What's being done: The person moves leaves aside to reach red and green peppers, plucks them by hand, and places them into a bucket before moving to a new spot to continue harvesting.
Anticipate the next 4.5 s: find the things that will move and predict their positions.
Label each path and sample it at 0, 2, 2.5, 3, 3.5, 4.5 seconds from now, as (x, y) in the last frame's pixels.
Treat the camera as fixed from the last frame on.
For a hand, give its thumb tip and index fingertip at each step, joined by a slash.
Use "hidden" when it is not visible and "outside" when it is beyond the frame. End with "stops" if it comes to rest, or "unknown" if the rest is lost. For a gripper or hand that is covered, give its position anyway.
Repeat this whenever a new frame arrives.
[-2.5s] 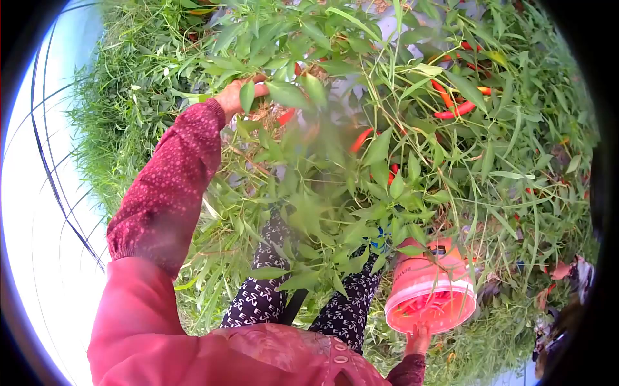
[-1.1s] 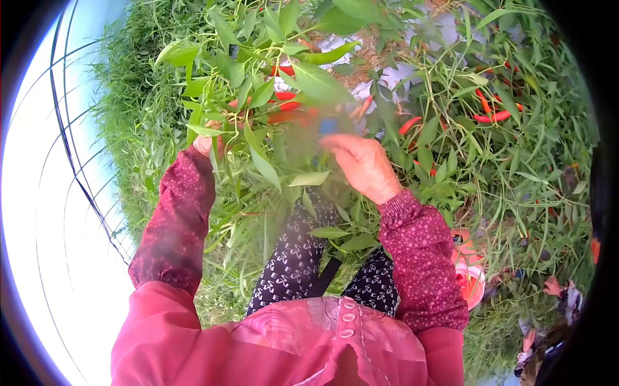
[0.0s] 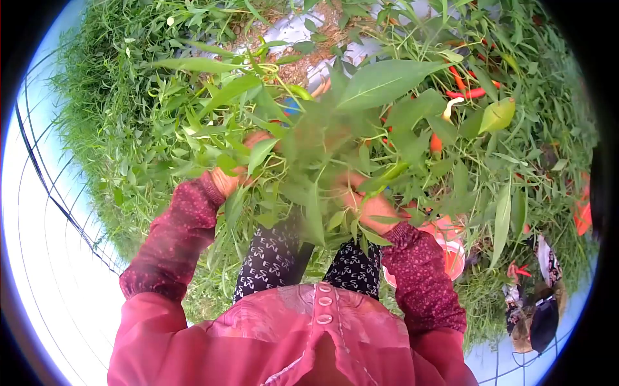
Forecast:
leafy pepper plant branch: (290, 145) (250, 211) (268, 229) (271, 221) (240, 218) (259, 196)
bunch of red peppers: hidden (275, 157) (297, 148) (317, 196) (319, 177) hidden
left hand: (261, 161)/(279, 144) (240, 178)/(259, 172) (260, 212)/(261, 204) (272, 208)/(279, 189) (248, 211)/(257, 186) (263, 202)/(270, 188)
right hand: (338, 197)/(330, 179) (262, 135)/(261, 137) (251, 169)/(247, 162) (286, 173)/(287, 162) (290, 151)/(290, 150) (338, 172)/(339, 164)

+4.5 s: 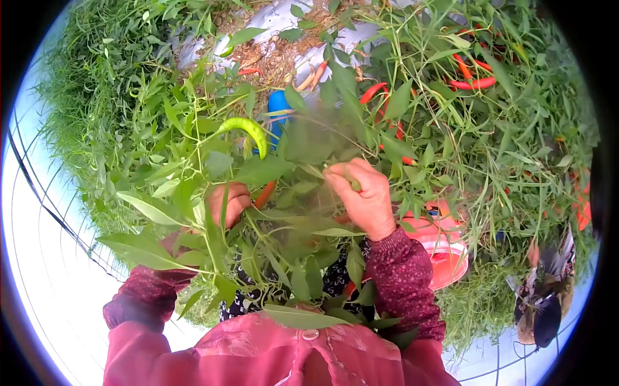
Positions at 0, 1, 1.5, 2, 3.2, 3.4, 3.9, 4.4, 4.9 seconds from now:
leafy pepper plant branch: (242, 207) (142, 35) (145, 14) (327, 6) outside stops
bunch of red peppers: hidden (435, 276) (421, 274) hidden hidden hidden hidden hidden hidden
leafy pepper plant branch: hidden hidden hidden hidden outside outside (110, 33) (116, 27) (121, 31)
left hand: (246, 216)/(251, 200) (138, 68)/(143, 62) (158, 46)/(153, 35) outside outside outside (162, 10)/(151, 16) (150, 5)/(150, 6) (153, 29)/(155, 30)
right hand: (331, 180)/(333, 170) (478, 282)/(474, 275) (457, 282)/(455, 279) (474, 174)/(473, 171) (280, 33)/(280, 32) (278, 35)/(278, 34) (263, 13)/(263, 14) (265, 20)/(266, 19) (263, 22)/(266, 24)

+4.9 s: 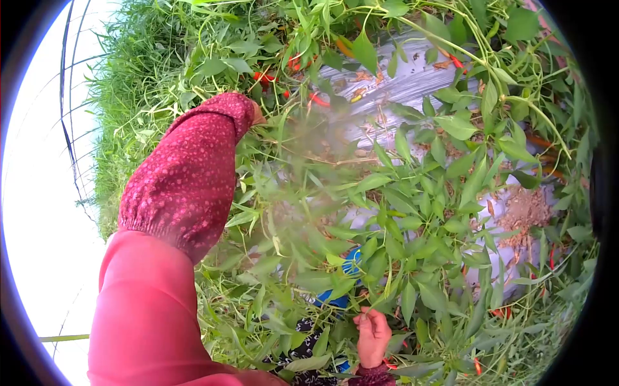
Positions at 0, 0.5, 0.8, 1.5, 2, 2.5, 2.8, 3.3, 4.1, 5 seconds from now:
leafy pepper plant branch: (213, 87) (187, 129) (178, 152) (167, 181) (187, 208) (190, 216) (198, 222) (193, 229) (211, 234) (221, 245)
bunch of red peppers: (263, 78) (263, 78) (263, 78) (263, 78) (263, 78) (206, 164) (212, 165) (106, 164) (226, 165) (355, 141)
left hand: (250, 125)/(252, 122) (255, 144)/(245, 146) (254, 173)/(253, 170) (271, 208)/(268, 193) (275, 225)/(283, 206) (206, 149)/(200, 146) (193, 182)/(191, 176) (120, 162)/(131, 168) (228, 179)/(239, 167) (324, 139)/(330, 133)
right hand: (362, 318)/(364, 311) (358, 333)/(358, 326) (351, 346)/(352, 338) (302, 296)/(296, 281) (240, 198)/(248, 188) (228, 205)/(239, 194) (230, 208)/(237, 196) (241, 217)/(237, 193) (234, 216)/(243, 209) (233, 216)/(239, 201)

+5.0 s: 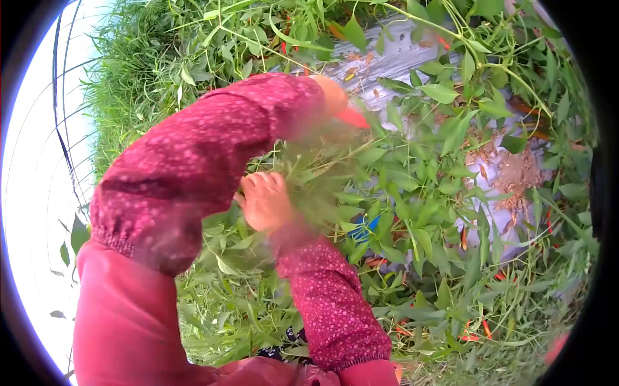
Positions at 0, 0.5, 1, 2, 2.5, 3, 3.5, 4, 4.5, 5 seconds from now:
leafy pepper plant branch: (227, 227) (232, 245) (219, 231) (224, 221) (242, 199) hidden hidden hidden hidden hidden
bunch of red peppers: (348, 116) (305, 100) (244, 148) (276, 100) (230, 104) (315, 309) outside outside outside hidden
leafy pepper plant branch: hidden hidden hidden hidden hidden hidden hidden hidden (401, 368) (388, 344)
left hand: (321, 113)/(325, 109) (288, 101)/(288, 94) (248, 167)/(252, 154) (259, 113)/(261, 105) (236, 123)/(231, 109) (301, 338)/(318, 308) outside outside (382, 382)/(387, 375) (350, 352)/(358, 348)
right hand: (237, 196)/(241, 182) (235, 198)/(239, 181) (248, 184)/(263, 150) (247, 188)/(246, 171) (282, 244)/(291, 210) outside unknown

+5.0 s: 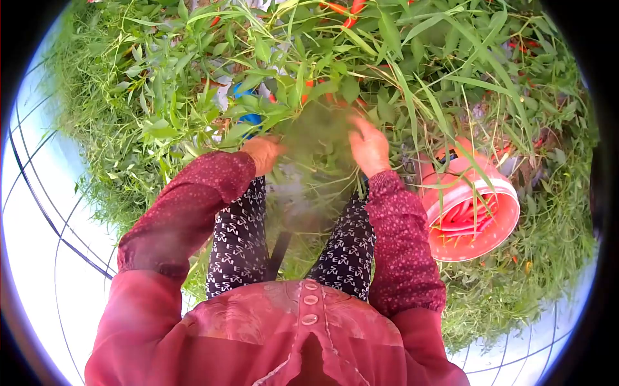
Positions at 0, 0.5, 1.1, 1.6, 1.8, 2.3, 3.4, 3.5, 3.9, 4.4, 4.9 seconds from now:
leafy pepper plant branch: (290, 111) (304, 105) (297, 132) (288, 137) (287, 141) (291, 135) (285, 131) (283, 131) (272, 126) (286, 123) (246, 68)
bunch of red peppers: hidden hidden (330, 120) (326, 132) (335, 140) (348, 131) (405, 198) (387, 180) (283, 79) (408, 118) (360, 131)
left hand: (270, 157)/(286, 148) (320, 120)/(327, 106) (289, 140)/(296, 135) (277, 143)/(288, 136) (278, 146)/(289, 139) (284, 146)/(297, 140) (282, 146)/(290, 137) (281, 147)/(290, 140) (286, 153)/(299, 138) (265, 152)/(279, 143) (258, 125)/(275, 115)
right hand: (355, 133)/(353, 120) (316, 173)/(313, 159) (373, 129)/(366, 123) (327, 133)/(331, 135) (327, 143)/(321, 143) (345, 137)/(340, 136) (387, 184)/(383, 177) (360, 166)/(361, 158) (275, 93)/(284, 95) (396, 131)/(385, 118) (355, 139)/(345, 125)

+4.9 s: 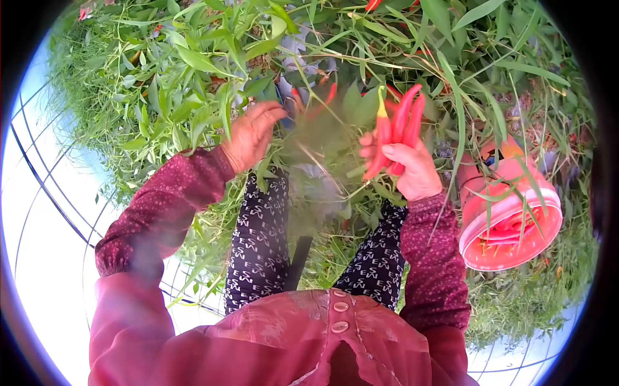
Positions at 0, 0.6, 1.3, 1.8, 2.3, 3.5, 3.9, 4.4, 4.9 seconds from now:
bunch of red peppers: (397, 133) (363, 138) (326, 179) (362, 200) (415, 223) (464, 255) (504, 245) hidden hidden
left hand: (272, 129)/(291, 116) (298, 122)/(312, 118) (386, 128)/(391, 127) (394, 131)/(389, 118) (397, 169)/(399, 153) (440, 156)/(440, 144) (379, 133)/(378, 124) (331, 166)/(354, 164) (332, 169)/(351, 167)
right hand: (391, 146)/(377, 126) (356, 146)/(348, 134) (323, 165)/(324, 147) (357, 210)/(352, 193) (410, 229)/(407, 210) (469, 268)/(464, 240) (514, 272)/(514, 260) (440, 215)/(438, 203) (382, 202)/(379, 188)

